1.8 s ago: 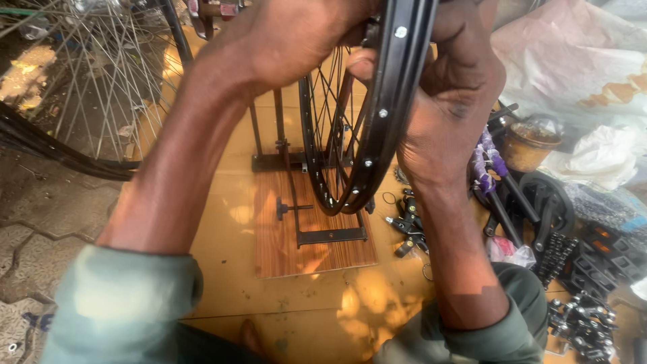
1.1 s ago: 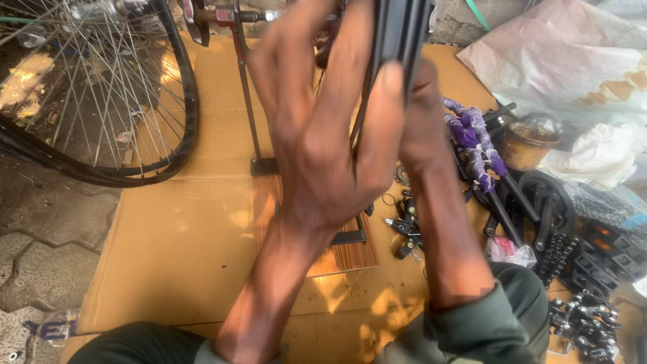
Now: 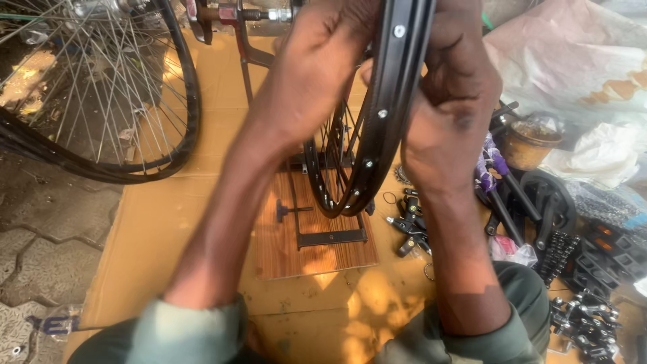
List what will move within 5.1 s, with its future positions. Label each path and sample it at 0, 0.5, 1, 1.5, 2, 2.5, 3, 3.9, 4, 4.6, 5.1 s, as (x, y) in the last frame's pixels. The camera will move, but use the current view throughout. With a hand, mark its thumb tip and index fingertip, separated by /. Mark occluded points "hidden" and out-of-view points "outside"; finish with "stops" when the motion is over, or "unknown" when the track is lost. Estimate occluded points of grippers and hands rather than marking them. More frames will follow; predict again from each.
black spoked bicycle wheel: (376, 91) (376, 71) (373, 51) (373, 51) (378, 63) (384, 44) (382, 87) (365, 86) (361, 84) (384, 45) (394, 26)
round silver spoke wrench: hidden (358, 70) (360, 67) (362, 64) (364, 61) (365, 31) (366, 35) (368, 43) (364, 32) (368, 33) (370, 33)
left hand: outside/(390, 37) (372, 144)/(357, 93) (381, 111)/(327, 43) (380, 126)/(349, 61) (384, 104)/(317, 28) (367, 72)/(352, 21) (363, 18)/(406, 26) (321, 94)/(322, 55) (346, 153)/(341, 115) (388, 85)/(377, 43) (397, 35)/outside
right hand: (380, 67)/(397, 54) (374, 114)/(390, 83) (406, 45)/(404, 24) (394, 36)/(399, 10) (388, 53)/(366, 43) (357, 42)/(394, 26) (363, 93)/(398, 21) (353, 74)/(376, 16) (344, 65)/(380, 7) outside (398, 48)/(390, 49)

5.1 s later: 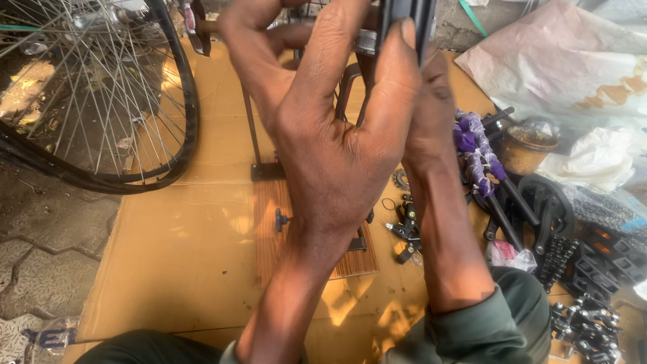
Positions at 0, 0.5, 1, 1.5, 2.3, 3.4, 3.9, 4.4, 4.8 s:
black spoked bicycle wheel: (389, 35) (372, 98) (372, 103) (362, 87) (359, 63) (369, 98) (371, 100) (377, 141) (354, 124)
round silver spoke wrench: (366, 42) (365, 35) (364, 42) (363, 47) hidden (363, 39) (354, 107) (407, 104) (392, 202)
left hand: (393, 45)/outside (324, 39)/(379, 40) (350, 33)/(375, 33) (364, 170)/(351, 137) (373, 121)/(361, 80) (320, 39)/(379, 27) (370, 50)/(364, 78) (355, 113)/(364, 94) (292, 179)/(322, 188)
right hand: (393, 56)/(386, 58) (370, 46)/(391, 31) (354, 91)/(386, 29) (365, 70)/(392, 21) (395, 69)/(399, 43) (363, 50)/(393, 25) (341, 120)/(374, 109) (387, 124)/(401, 111) (386, 216)/(388, 211)

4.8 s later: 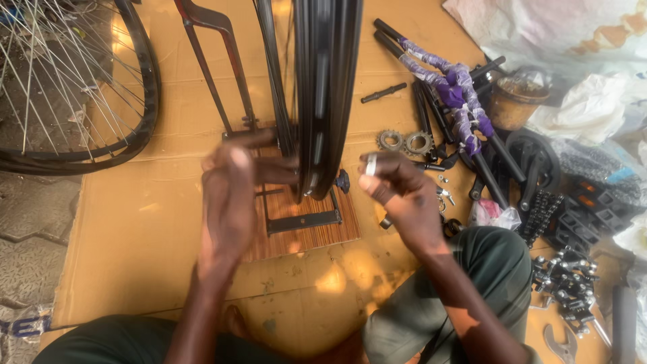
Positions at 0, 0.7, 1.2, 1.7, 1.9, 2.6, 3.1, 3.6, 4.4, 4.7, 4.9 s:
black spoked bicycle wheel: (318, 76) (310, 84) (318, 88) (317, 89) (318, 89) (318, 94) (325, 93) (317, 93) (317, 90) stops
round silver spoke wrench: (371, 166) (376, 167) (384, 164) (381, 170) (377, 173) (361, 183) (376, 171) (374, 175) stops
left hand: (247, 146)/(289, 154) (282, 174)/(282, 146) (284, 182)/(284, 148) (289, 181)/(288, 146) (290, 182)/(287, 147) (313, 176)/(286, 147) (318, 160)/(266, 94) (276, 180)/(293, 172) (319, 200)/(302, 199) (327, 199)/(304, 189) (323, 202)/(301, 195)
right hand: (365, 181)/(366, 175) (374, 175)/(369, 175) (378, 169)/(371, 174) (376, 172)/(370, 178) (374, 175)/(368, 182) (359, 187)/(352, 191) (380, 179)/(369, 182) (378, 181)/(368, 188) (371, 182)/(363, 188) stops

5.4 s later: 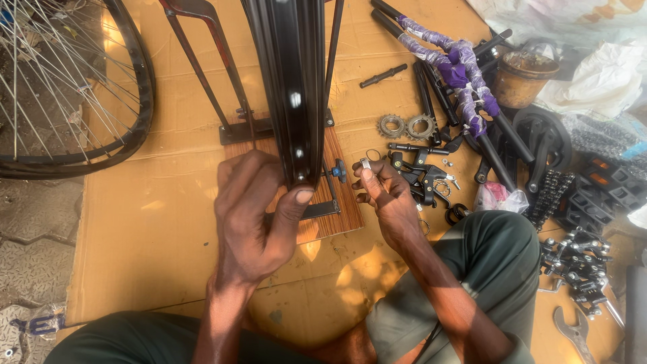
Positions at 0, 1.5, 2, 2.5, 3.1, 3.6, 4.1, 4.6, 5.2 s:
black spoked bicycle wheel: (291, 71) (285, 6) outside (287, 14) (283, 14) outside outside (299, 35) (271, 17)
round silver spoke wrench: (365, 165) hidden outside outside hidden hidden outside hidden hidden
left hand: (312, 188)/(300, 185) (307, 137)/(270, 82) (294, 40)/outside outside (253, 117)/(236, 71) (293, 51)/outside outside outside (297, 147)/(266, 96)
right hand: (365, 173)/(358, 174) (302, 82)/(304, 25) outside outside outside outside outside (278, 25)/outside (309, 68)/(342, 21)

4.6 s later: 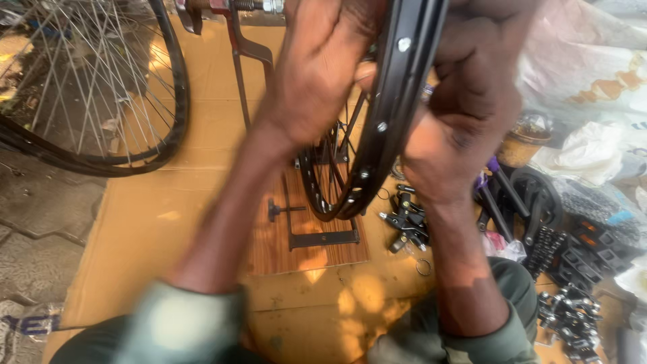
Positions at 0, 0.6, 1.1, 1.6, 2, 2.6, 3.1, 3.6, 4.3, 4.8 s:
black spoked bicycle wheel: (379, 91) (359, 76) (383, 38) (374, 88) (366, 87) (374, 61) (369, 83) (363, 93) (350, 107) (339, 119)
round silver spoke wrench: hidden hidden (371, 34) (370, 31) (360, 56) (361, 37) (362, 17) (358, 71) (394, 175) (370, 226)
left hand: outside/(391, 21) (362, 175)/(347, 132) (392, 39)/outside (334, 19)/(386, 23) outside/(371, 28) (372, 101)/(353, 21) (325, 42)/(355, 7) outside/(391, 45) (332, 178)/(342, 141) (289, 183)/(293, 163)
right hand: (369, 82)/(401, 66) (378, 115)/(407, 84) (390, 51)/(409, 13) (376, 54)/(398, 35) (356, 87)/(383, 67) (374, 65)/(369, 52) (352, 37)/(384, 35) (345, 95)/(379, 88) (383, 188)/(387, 186) (358, 245)/(368, 239)

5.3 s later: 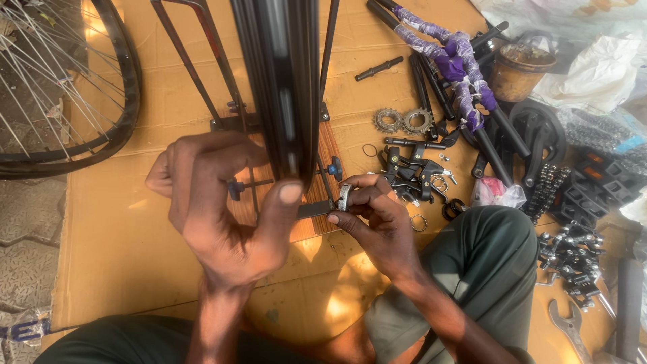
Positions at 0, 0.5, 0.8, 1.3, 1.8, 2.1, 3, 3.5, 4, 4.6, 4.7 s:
black spoked bicycle wheel: (283, 71) (290, 71) (299, 69) (304, 66) stops
round silver spoke wrench: (344, 197) (344, 197) (345, 195) (350, 194) (387, 173) (365, 161) (364, 171) (357, 172) (364, 165) (385, 148) (370, 149)
left hand: (298, 180)/(261, 158) (306, 174)/(272, 166) (250, 160)/(261, 152) (196, 153)/(222, 172) (200, 173)/(232, 186) (166, 166)/(221, 165) (141, 180)/(218, 187) (161, 167)/(227, 176) (155, 165)/(223, 187) (169, 172)/(225, 179) (196, 161)/(224, 190)
right hand: (334, 218)/(342, 210) (335, 218)/(343, 210) (338, 216)/(343, 207) (341, 213)/(348, 206) (374, 179)/(374, 172) (362, 155)/(357, 156) (370, 149)/(361, 157) (368, 152)/(359, 160) (359, 159)/(354, 165) (350, 163)/(363, 152) (351, 160)/(358, 154)

